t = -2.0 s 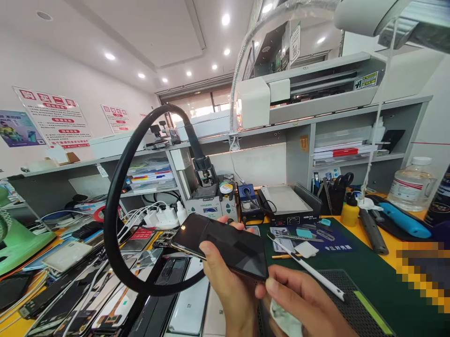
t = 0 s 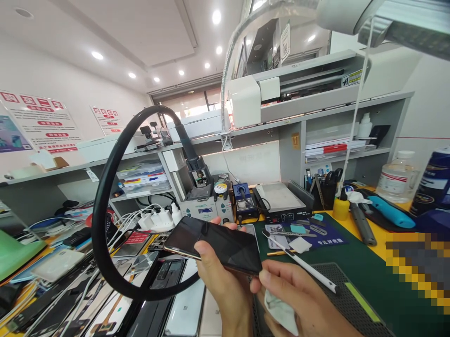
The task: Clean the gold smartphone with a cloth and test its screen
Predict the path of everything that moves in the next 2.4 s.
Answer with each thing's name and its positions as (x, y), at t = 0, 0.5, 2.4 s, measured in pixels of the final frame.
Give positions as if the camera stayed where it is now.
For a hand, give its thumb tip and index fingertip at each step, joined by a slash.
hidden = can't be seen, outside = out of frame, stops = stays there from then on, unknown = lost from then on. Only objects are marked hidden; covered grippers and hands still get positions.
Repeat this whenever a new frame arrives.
gold smartphone: (214, 245) (214, 245) (226, 233)
pale green cleaning cloth: (280, 313) (279, 311) (281, 290)
left hand: (195, 245)/(214, 224) (196, 245)/(209, 226) (254, 255)/(237, 219)
right hand: (260, 264)/(250, 286) (259, 262)/(249, 287) (267, 248)/(261, 275)

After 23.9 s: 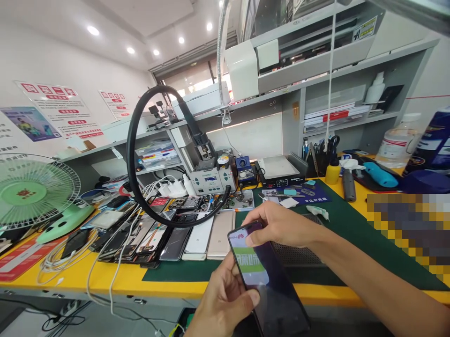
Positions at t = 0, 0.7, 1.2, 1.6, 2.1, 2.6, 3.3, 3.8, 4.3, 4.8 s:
gold smartphone: (267, 279) (263, 271) (266, 271) (262, 262) (259, 254) (249, 238) (250, 234) (248, 233) (249, 233) (248, 239)
left hand: (266, 288)/(255, 234) (259, 263)/(267, 254) (272, 279)/(261, 244) (273, 279)/(257, 247) (271, 280)/(245, 249) (259, 251)/(271, 273) (259, 261)/(266, 276) (261, 262)/(255, 274) (257, 270)/(245, 257) (233, 264)/(233, 266)
right hand: (248, 245)/(246, 243) (247, 236)/(247, 236) (248, 236)/(245, 235) (248, 228)/(245, 226) (247, 222)/(243, 216) (246, 210)/(242, 205) (248, 203)/(247, 200) (248, 205)/(246, 197) (248, 206)/(245, 197) (245, 209)/(242, 198)

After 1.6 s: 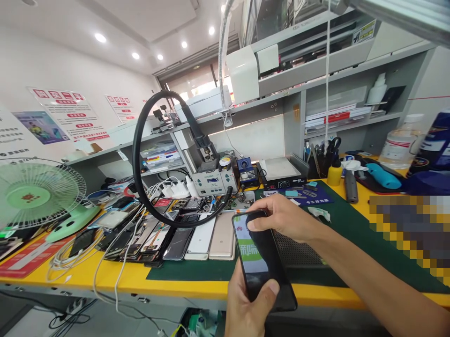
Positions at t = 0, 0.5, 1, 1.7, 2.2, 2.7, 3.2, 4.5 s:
gold smartphone: (262, 261) (259, 254) (249, 237) (250, 234) (248, 233) (250, 233) (249, 239) (248, 244)
left hand: (273, 278)/(258, 247) (271, 279)/(247, 250) (260, 250)/(271, 272) (259, 260)/(266, 275) (262, 262)/(256, 274) (258, 269)/(246, 257) (234, 263)/(234, 265) (232, 258)/(236, 255)
right hand: (248, 228)/(246, 226) (247, 222)/(244, 216) (247, 210)/(243, 205) (249, 204)/(247, 201) (249, 205)/(247, 197) (248, 206)/(246, 198) (246, 209)/(243, 199) (242, 213)/(239, 204)

